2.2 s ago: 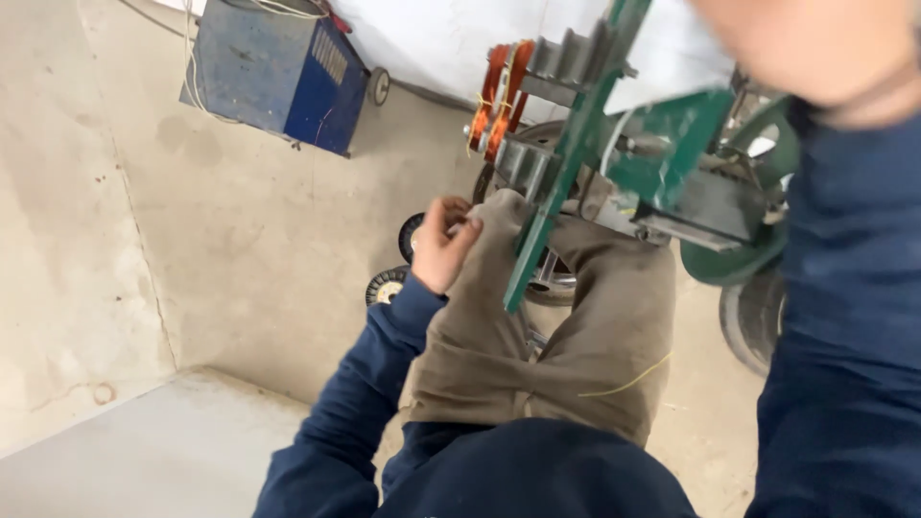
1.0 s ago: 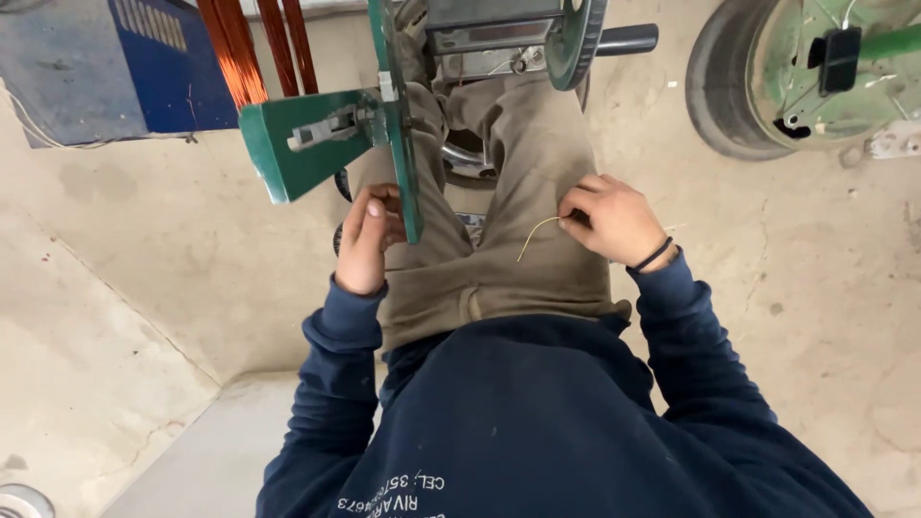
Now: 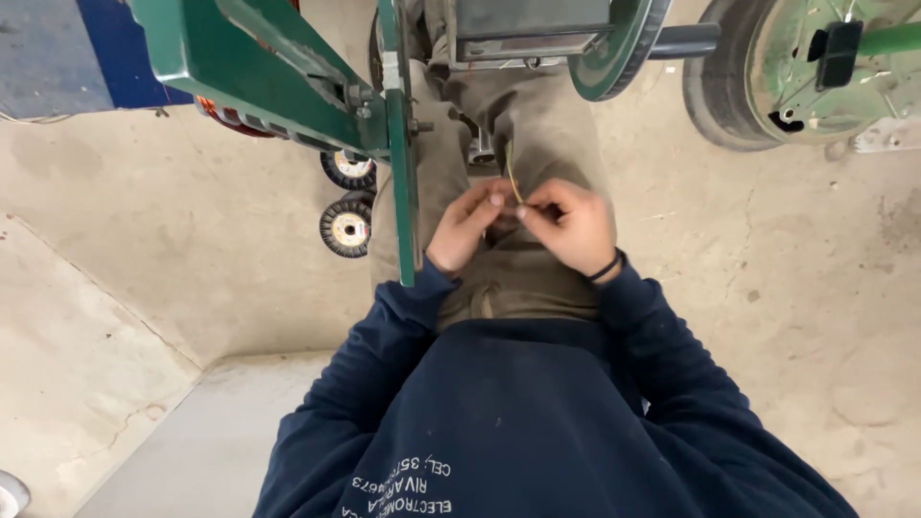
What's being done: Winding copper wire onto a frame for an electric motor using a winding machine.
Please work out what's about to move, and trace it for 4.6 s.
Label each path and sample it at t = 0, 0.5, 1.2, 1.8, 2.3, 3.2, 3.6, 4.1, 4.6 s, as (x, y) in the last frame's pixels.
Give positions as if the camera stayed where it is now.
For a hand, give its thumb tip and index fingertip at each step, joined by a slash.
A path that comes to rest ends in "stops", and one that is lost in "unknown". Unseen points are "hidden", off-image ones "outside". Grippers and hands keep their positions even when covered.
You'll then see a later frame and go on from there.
piece of yellow string: (518, 194) (485, 188) (522, 177) (526, 174) (523, 172) (528, 171) (530, 175) stops
left hand: (495, 199)/(512, 189) (476, 156)/(487, 163) (520, 183)/(514, 182) (512, 170)/(512, 188) (513, 169)/(512, 188) (517, 174)/(516, 181) (522, 178)/(522, 156) (521, 185)/(519, 177) (520, 185)/(522, 169)
right hand: (522, 208)/(534, 203) (498, 235)/(510, 229) (526, 169)/(539, 178) (544, 165)/(538, 156) (530, 170)/(535, 168) (530, 174)/(531, 169) (532, 177)/(534, 174) stops

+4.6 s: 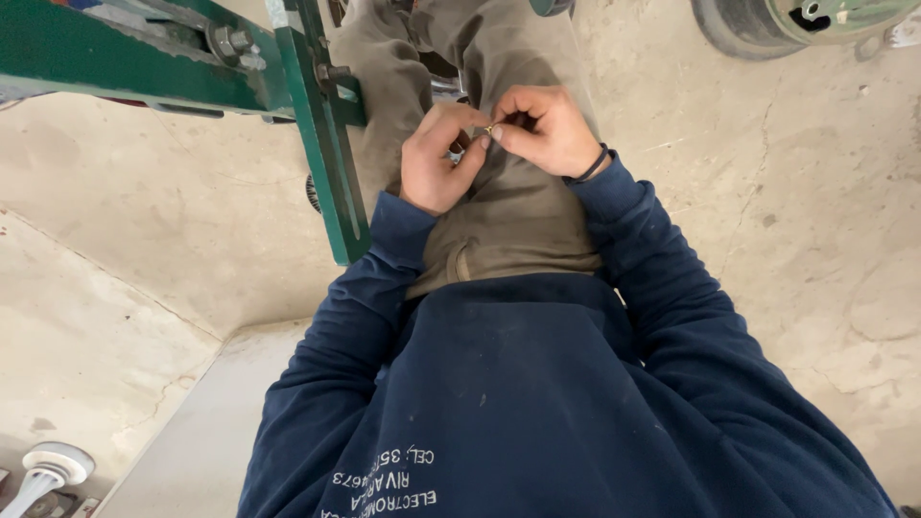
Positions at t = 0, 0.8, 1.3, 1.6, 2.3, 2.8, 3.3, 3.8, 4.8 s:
piece of yellow string: (488, 129) (519, 137) (537, 230) (402, 265) (468, 191) (491, 186) (484, 182) (528, 174) (492, 180)
piece of yellow string: hidden hidden hidden (641, 68) hidden hidden hidden hidden (557, 120)
left hand: (483, 137)/(481, 119) (518, 211)/(521, 200) (529, 343)/(536, 335) (422, 292)/(425, 284) (463, 185)/(459, 195) (475, 190)/(474, 199) (483, 196)/(477, 150) (470, 203)/(467, 201) (448, 175)/(482, 162)
right hand: (498, 129)/(501, 124) (521, 108)/(518, 105) (570, 59)/(561, 55) (628, 81)/(630, 83) (600, 139)/(602, 140) (532, 169)/(544, 169) (553, 166)/(565, 164) (589, 151)/(603, 156) (499, 193)/(508, 175)

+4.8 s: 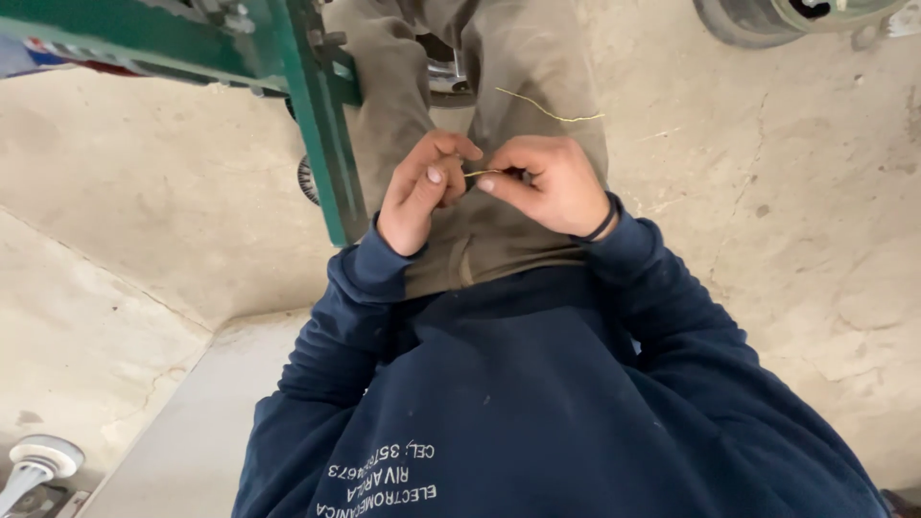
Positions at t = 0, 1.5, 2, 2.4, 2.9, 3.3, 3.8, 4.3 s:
piece of yellow string: (479, 173) (391, 170) (428, 206) (141, 69) (164, 73) (183, 77) (207, 81) (204, 86)
left hand: (435, 167)/(469, 154) (459, 205)/(451, 162) (423, 208)/(420, 196) (146, 96)/(145, 90) (193, 54)/(195, 32) (181, 77)/(219, 39) (173, 88)/(222, 76) (155, 82)/(219, 73)
right hand: (487, 186)/(495, 168) (456, 204)/(457, 195) (456, 197)/(462, 191) (478, 182)/(480, 172) (488, 162)/(491, 154) (440, 177)/(445, 164) (233, 188)/(148, 135) (251, 204)/(184, 161)

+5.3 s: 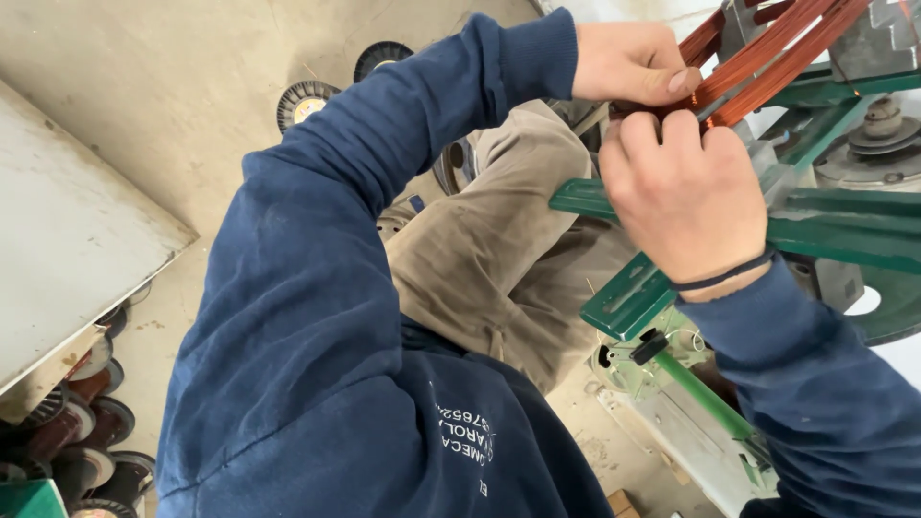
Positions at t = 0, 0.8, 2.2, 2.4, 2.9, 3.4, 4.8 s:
piece of yellow string: hidden (662, 123) (661, 157) (660, 154) (661, 154) (655, 157) (662, 141)
left hand: (684, 87)/(640, 113) (599, 132)/(595, 119) (622, 179)/(639, 176) (621, 173)/(639, 171) (624, 172)/(642, 165) (620, 175)/(636, 171) (627, 113)/(646, 104)
right hand: (635, 154)/(638, 142) (690, 203)/(685, 200) (674, 168)/(695, 174) (673, 160)/(699, 178) (670, 165)/(692, 172) (670, 165)/(688, 170) (672, 199)/(688, 227)

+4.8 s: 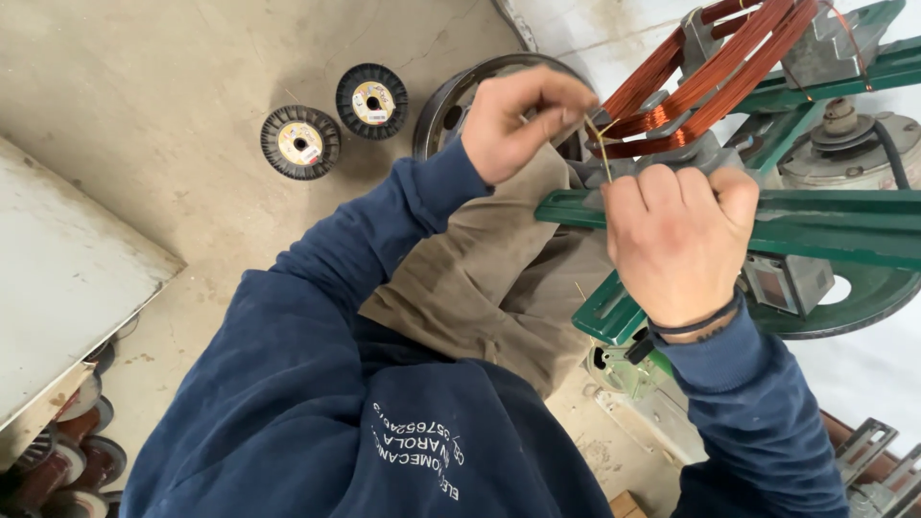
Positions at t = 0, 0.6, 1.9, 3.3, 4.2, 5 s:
piece of yellow string: (600, 141) (619, 140) (610, 141) (604, 144) (618, 140) hidden
left hand: (567, 117)/(583, 107) (591, 151)/(597, 147) (576, 166)/(588, 157) (585, 151)/(592, 147) (593, 97)/(587, 90) (587, 331)/(597, 321)
right hand: (615, 196)/(631, 221) (630, 198)/(646, 226) (615, 165)/(627, 172) (627, 154)/(623, 120) (633, 215)/(645, 204) (633, 353)/(647, 346)

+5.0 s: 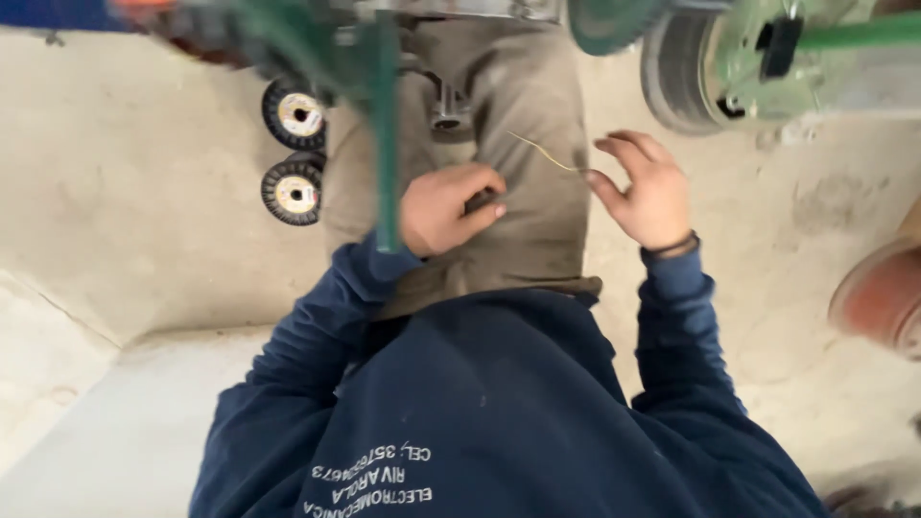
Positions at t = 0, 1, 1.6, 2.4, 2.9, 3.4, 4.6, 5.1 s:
piece of yellow string: (550, 157) hidden (269, 104) (282, 101) (279, 64) (284, 43) (351, 72) (332, 68)
left hand: (498, 206)/(498, 188) (405, 203)/(396, 202) (241, 128)/(236, 132) (235, 91)/(233, 90) (230, 70)/(232, 86) (237, 70)/(218, 49) (187, 92)/(185, 77) (265, 138)/(251, 130)
right hand: (595, 171)/(602, 150) (508, 181)/(516, 176) (347, 191)/(330, 116) (286, 146)/(298, 45) (299, 62)/(277, 118) (306, 57)/(284, 55) (316, 88)/(299, 71) (319, 98)/(305, 86)

